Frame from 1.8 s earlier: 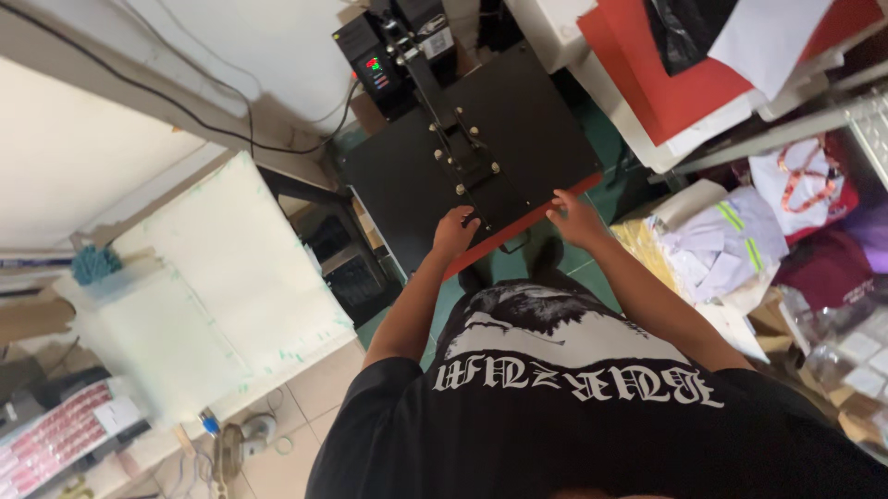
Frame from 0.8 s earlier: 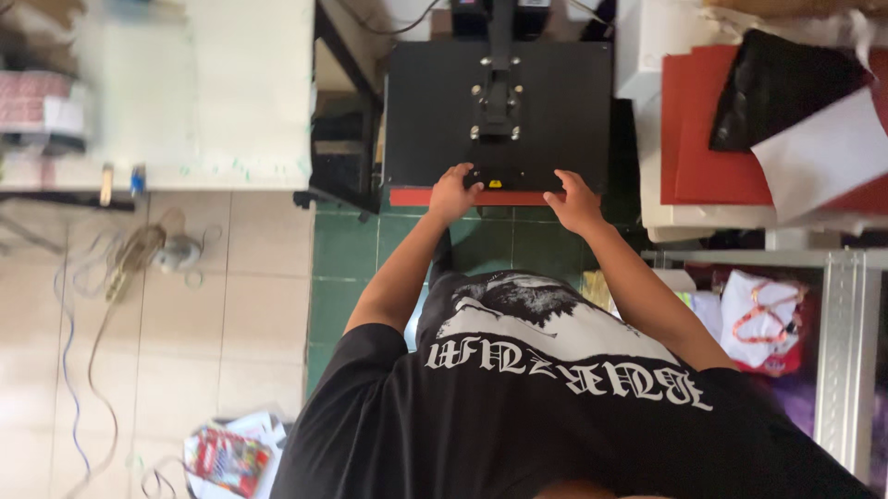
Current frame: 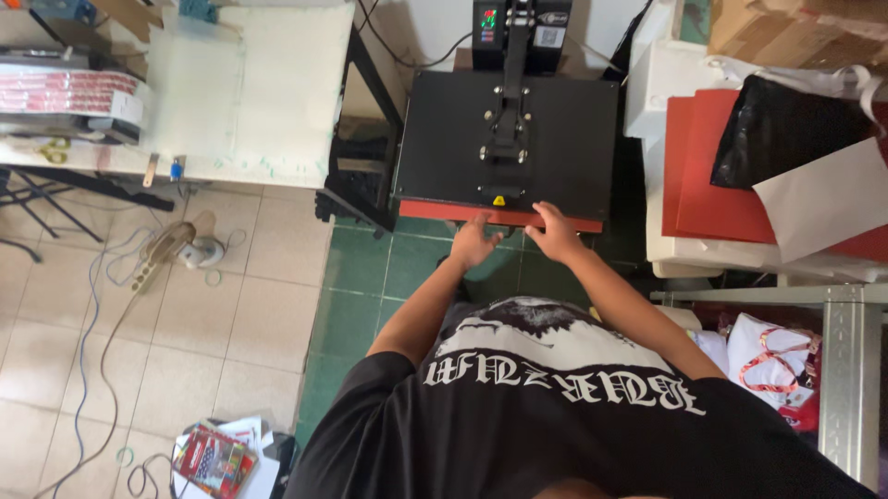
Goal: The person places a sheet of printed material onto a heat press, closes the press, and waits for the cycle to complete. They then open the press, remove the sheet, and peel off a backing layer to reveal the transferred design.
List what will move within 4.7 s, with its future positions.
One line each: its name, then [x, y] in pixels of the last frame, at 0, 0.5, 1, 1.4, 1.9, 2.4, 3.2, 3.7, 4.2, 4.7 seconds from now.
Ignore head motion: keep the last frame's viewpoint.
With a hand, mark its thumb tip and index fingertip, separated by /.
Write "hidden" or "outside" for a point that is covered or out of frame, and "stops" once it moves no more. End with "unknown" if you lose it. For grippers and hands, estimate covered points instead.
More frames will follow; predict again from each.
left hand: [500, 235]/[488, 212] [483, 232]/[474, 214] [476, 230]/[466, 213] [483, 243]/[474, 226] [485, 246]/[477, 229] [484, 247]/[476, 232] stops
right hand: [527, 227]/[536, 201] [547, 221]/[558, 200] [543, 225]/[552, 206] [538, 237]/[548, 218] [535, 243]/[544, 225] stops

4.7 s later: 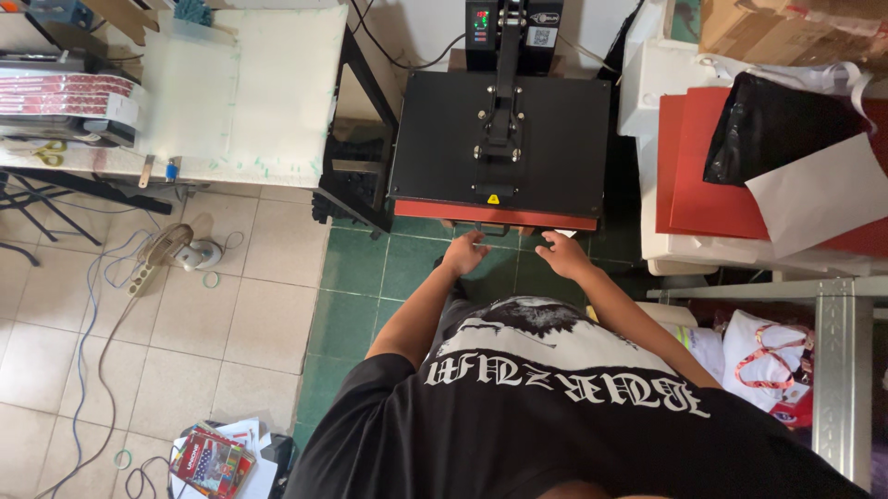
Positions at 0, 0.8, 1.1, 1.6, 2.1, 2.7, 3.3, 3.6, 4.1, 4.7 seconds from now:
left hand: [491, 247]/[483, 233] [492, 248]/[484, 235] [491, 250]/[483, 236] [491, 250]/[484, 237] [491, 248]/[483, 234] [478, 239]/[469, 222] [414, 242]/[405, 231] [406, 242]/[399, 230] [423, 234]/[420, 220] [463, 218]/[460, 203]
right hand: [533, 247]/[541, 229] [530, 249]/[537, 231] [530, 250]/[536, 232] [530, 252]/[537, 235] [530, 250]/[536, 233] [526, 240]/[534, 221] [522, 246]/[534, 231] [481, 254]/[493, 236] [491, 273]/[508, 256] [530, 244]/[545, 227]

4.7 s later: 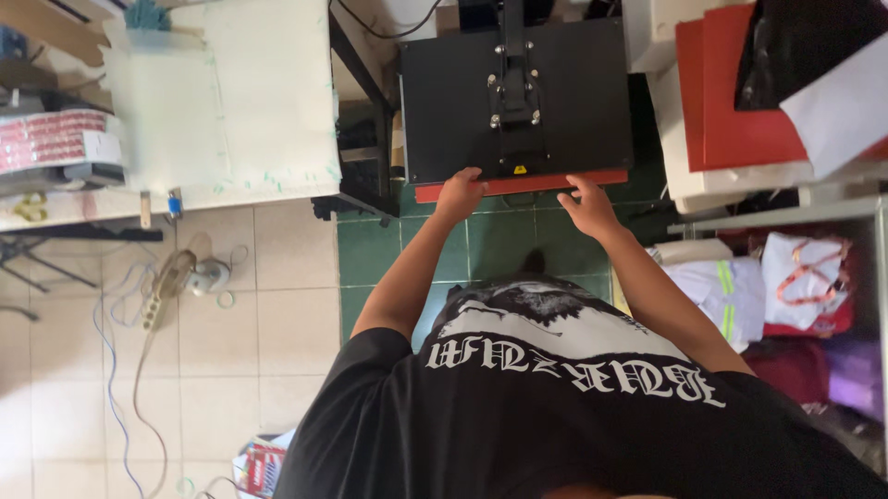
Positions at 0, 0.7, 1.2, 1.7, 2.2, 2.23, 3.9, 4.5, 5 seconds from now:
black heat press lid with lever: [515, 103] [515, 103] [515, 103] [515, 103] [509, 105] [512, 104] [527, 41] [515, 98] [515, 98]
red sliding press platen: [522, 184] [522, 184] [522, 184] [522, 184] [522, 184] [522, 184] [522, 184] [508, 161] [505, 179]
left hand: [484, 185]/[476, 170] [505, 175]/[495, 161] [517, 165]/[508, 149] [531, 166]/[522, 144] [532, 174]/[525, 172] [532, 176]/[525, 172] [555, 39]/outside [519, 216]/[520, 200] [517, 250]/[518, 254]
right hand: [559, 198]/[569, 177] [569, 155]/[572, 134] [569, 154]/[573, 135] [539, 157]/[546, 137] [534, 165]/[538, 147] [534, 164]/[537, 150] [571, 75]/[579, 57] [562, 122]/[565, 108] [562, 184]/[565, 172]

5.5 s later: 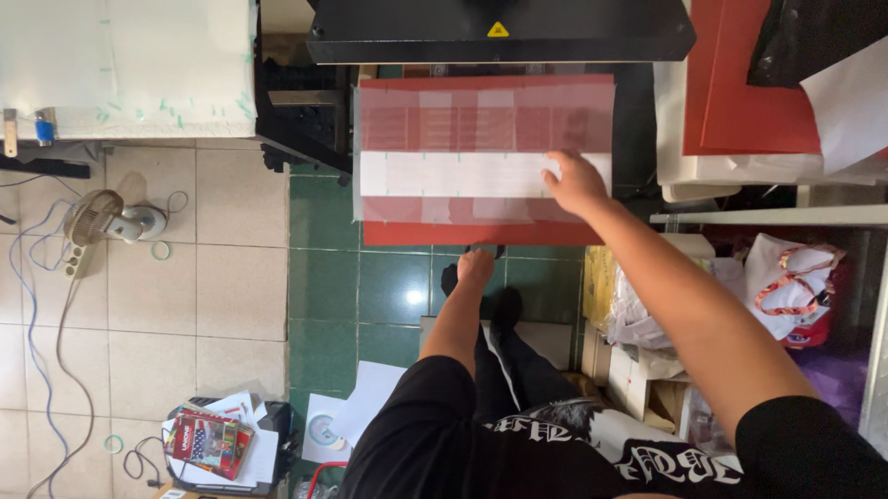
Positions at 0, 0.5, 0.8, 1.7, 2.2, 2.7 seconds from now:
white printed transfer paper strip: [483, 175] [483, 175] [483, 175] [474, 181] [470, 168] [453, 161]
left hand: [488, 255]/[488, 260] [476, 254]/[476, 239] [428, 203]/[412, 175] [371, 187]/[365, 179] [356, 158]/[357, 159] [337, 141]/[340, 142]
right hand: [544, 171]/[550, 154] [539, 193]/[543, 174] [521, 189]/[525, 166] [492, 181]/[503, 158] [512, 206]/[525, 189] [508, 216]/[538, 162]

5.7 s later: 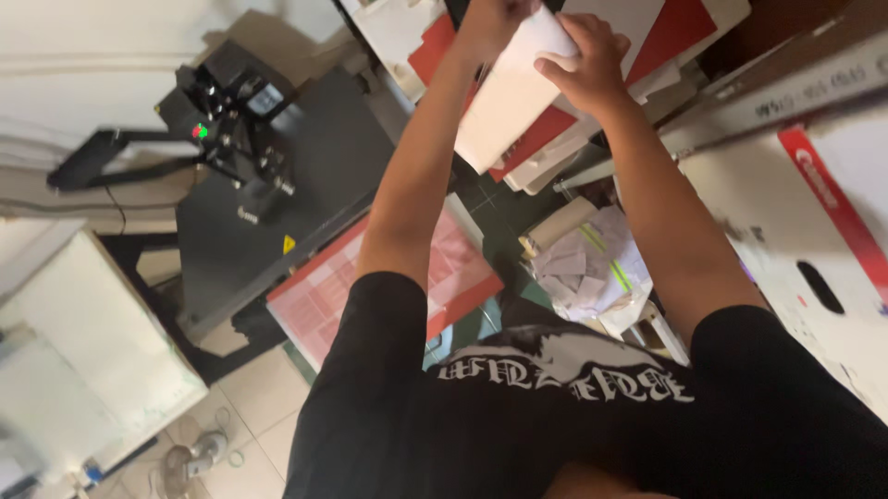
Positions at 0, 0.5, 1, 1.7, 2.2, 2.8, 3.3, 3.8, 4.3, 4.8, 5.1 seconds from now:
white printed transfer paper strip: [511, 91] [566, 9] [539, 62] [538, 97] stops
translucent red-stained backing sheet: [423, 269] [423, 269] [423, 269] [423, 269] [423, 269] [423, 269] [423, 269] [395, 274] [410, 257] [433, 257] [424, 254]
left hand: [534, 3]/outside [560, 51]/[550, 34] [523, 254]/[519, 244] [363, 331]/[364, 331] [245, 468]/[245, 466] [274, 410]/[277, 405] [326, 372]/[318, 365] [325, 357]/[329, 354] [423, 303]/[424, 297] [382, 337]/[371, 342] [385, 325]/[375, 327]

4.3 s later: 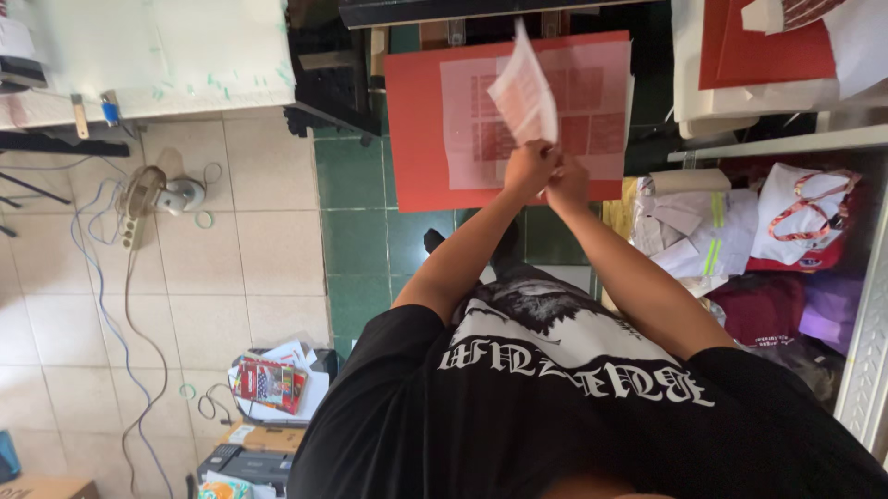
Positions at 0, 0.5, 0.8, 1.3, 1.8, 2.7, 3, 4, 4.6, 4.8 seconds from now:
translucent red-stained backing sheet: [534, 114] [545, 130] [540, 121] [531, 103] [535, 88] [481, 138] [475, 148] [315, 148] [365, 100] [357, 83]
left hand: [557, 149]/[552, 148] [459, 179]/[441, 181] [468, 170]/[454, 168] [462, 159]/[443, 165] [492, 132]/[486, 115] [404, 193]/[399, 194] [441, 197]/[440, 192] [328, 169]/[320, 172] [354, 91]/[343, 97] [348, 110]/[341, 112]
right hand: [543, 166]/[548, 156] [620, 168]/[618, 168] [599, 149]/[597, 141] [568, 122]/[567, 113] [557, 99]/[555, 89] [566, 186]/[566, 193] [521, 197]/[527, 196] [488, 168]/[493, 169] [476, 206]/[483, 211] [473, 204]/[479, 209]

